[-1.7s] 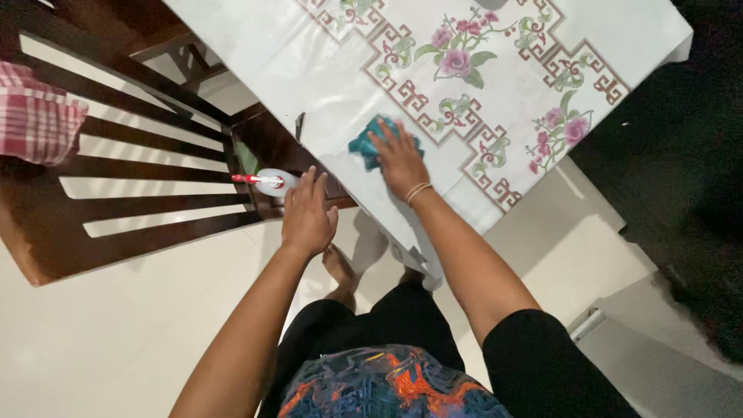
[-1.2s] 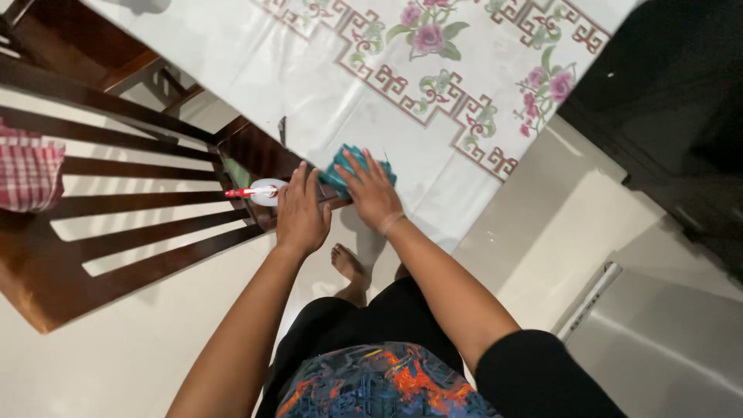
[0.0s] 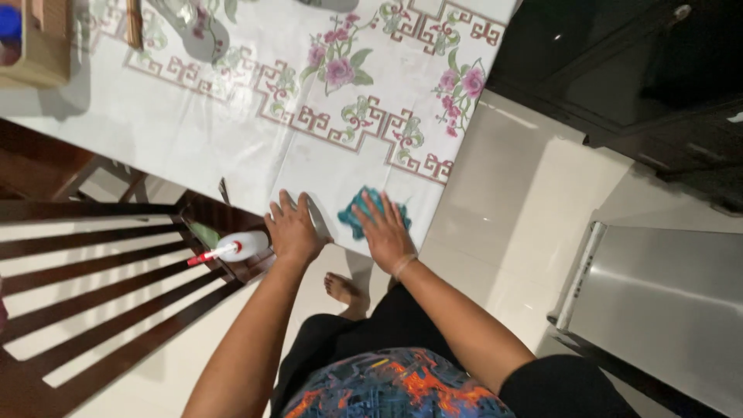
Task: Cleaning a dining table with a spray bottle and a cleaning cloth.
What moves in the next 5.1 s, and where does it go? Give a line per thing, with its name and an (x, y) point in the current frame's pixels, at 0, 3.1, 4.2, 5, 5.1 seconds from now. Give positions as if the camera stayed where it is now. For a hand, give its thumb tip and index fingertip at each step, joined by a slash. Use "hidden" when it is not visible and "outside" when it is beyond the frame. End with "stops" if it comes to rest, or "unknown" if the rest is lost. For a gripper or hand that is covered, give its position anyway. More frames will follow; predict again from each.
teal checked cleaning cloth: (373, 215) (326, 116) (373, 131) (377, 105) (396, 120)
right hand: (367, 228)/(357, 203) (312, 135)/(294, 110) (356, 144)/(347, 115) (366, 119)/(356, 93) (386, 134)/(378, 106)

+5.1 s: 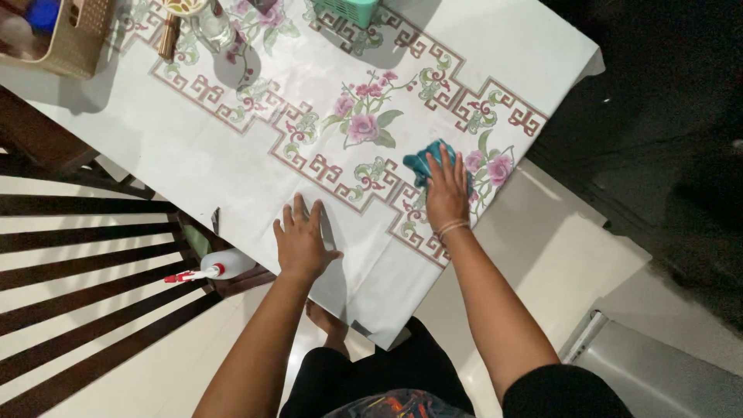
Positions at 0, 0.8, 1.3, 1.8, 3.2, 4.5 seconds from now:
teal checked cleaning cloth: (435, 166) (326, 271) (307, 302) (285, 249) stops
white spray bottle with red nozzle: (221, 266) (221, 266) (221, 266) (221, 266) (214, 261) (382, 357)
left hand: (339, 258)/(316, 200) (286, 292)/(289, 277) (254, 331)/(253, 323) (221, 360)/(225, 351) (231, 258)/(224, 251) (366, 368)/(381, 330)
right hand: (428, 182)/(427, 154) (314, 269)/(289, 271) (300, 306)/(299, 294) (305, 266)/(316, 258) (262, 289)/(263, 283) (337, 385)/(361, 294)

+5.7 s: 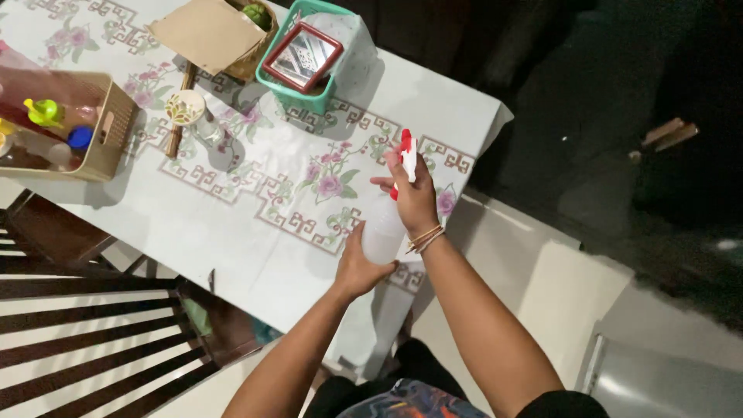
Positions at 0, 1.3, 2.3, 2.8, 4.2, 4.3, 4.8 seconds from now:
white spray bottle with red nozzle: (389, 215) (414, 156) (426, 171) (439, 177) (419, 198) (422, 194) (433, 196)
left hand: (395, 264)/(365, 221) (413, 206)/(388, 176) (414, 224)/(398, 186) (421, 231)/(408, 192) (427, 266)/(392, 234) (422, 268)/(393, 239) (408, 256)/(396, 244)
right hand: (389, 158)/(390, 147) (426, 104)/(420, 109) (448, 126)/(445, 127) (463, 136)/(459, 137) (399, 142)/(392, 155) (403, 137)/(396, 151) (407, 149)/(402, 163)

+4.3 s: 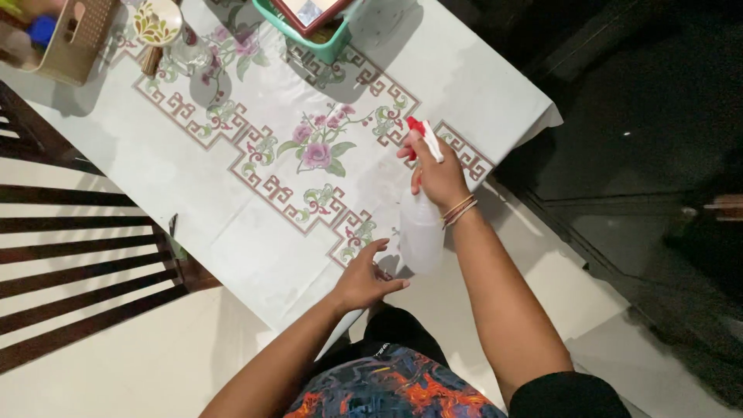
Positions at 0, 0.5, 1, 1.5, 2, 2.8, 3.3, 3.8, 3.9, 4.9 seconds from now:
white spray bottle with red nozzle: (423, 209) (435, 215) (458, 236) (456, 272) (476, 253) (414, 269) (376, 299) (353, 313) (346, 324) (330, 348)
left hand: (405, 284)/(382, 239) (393, 266)/(385, 245) (398, 263)/(390, 243) (406, 260)/(399, 241) (407, 261)/(401, 243) (369, 269)/(362, 251) (323, 289)/(318, 270) (285, 318)/(282, 296) (278, 324)/(276, 301) (271, 331)/(269, 312)
right hand: (415, 134)/(404, 144) (417, 148)/(409, 161) (449, 175)/(441, 183) (441, 214)/(436, 213) (476, 192)/(468, 197) (388, 213)/(386, 213) (345, 242)/(347, 241) (331, 254)/(332, 248) (321, 264)/(325, 260) (283, 306)/(293, 299)

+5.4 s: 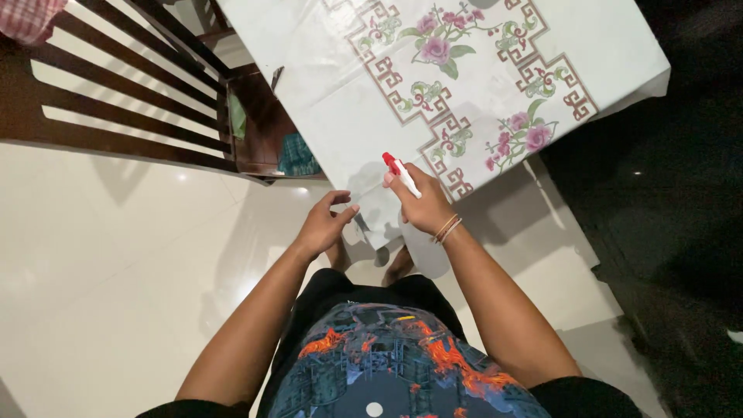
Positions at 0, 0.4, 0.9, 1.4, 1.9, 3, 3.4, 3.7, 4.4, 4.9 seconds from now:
white spray bottle with red nozzle: (420, 224) (422, 250) (425, 263) (410, 249) (443, 266) (473, 236) (432, 240) (423, 232) (388, 240) (338, 211)
left hand: (356, 208)/(347, 194) (355, 213)/(344, 199) (362, 215)/(353, 203) (364, 218)/(355, 208) (367, 218)/(358, 208) (383, 216)/(373, 203) (372, 217)/(363, 205) (362, 218)/(353, 206) (364, 246)/(356, 208) (348, 239)/(343, 196)
right hand: (387, 177)/(387, 178) (386, 205)/(388, 209) (392, 224)/(400, 226) (388, 238)/(396, 234) (413, 223)/(419, 226) (465, 183)/(462, 190) (412, 191)/(410, 187) (399, 183)/(399, 186) (364, 197)/(365, 193) (311, 198)/(320, 167)

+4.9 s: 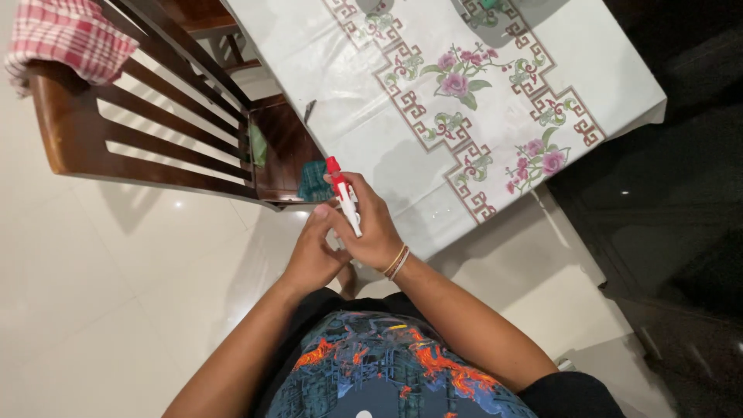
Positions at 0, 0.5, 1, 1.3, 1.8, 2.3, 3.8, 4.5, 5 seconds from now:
teal checked cleaning cloth: (315, 181) (315, 181) (315, 181) (315, 181) (315, 181) (315, 181) (288, 196) (374, 223) (426, 175)
white spray bottle with red nozzle: (348, 221) (311, 199) (236, 165) (230, 153) (249, 150) stops
left hand: (355, 250)/(351, 208) (322, 222)/(318, 192) (256, 184)/(244, 173) (240, 171)/(238, 157) (254, 169)/(254, 154) (260, 179)/(242, 166) (271, 204)/(285, 196) (355, 209)/(363, 204) (347, 217)/(342, 206)
right hand: (323, 208)/(331, 179) (290, 218)/(306, 151) (308, 222)/(315, 200) (295, 202)/(306, 188) (278, 198)/(290, 188) (269, 197)/(281, 190) (300, 194)/(316, 173) (398, 213)/(392, 206) (414, 194)/(429, 177)

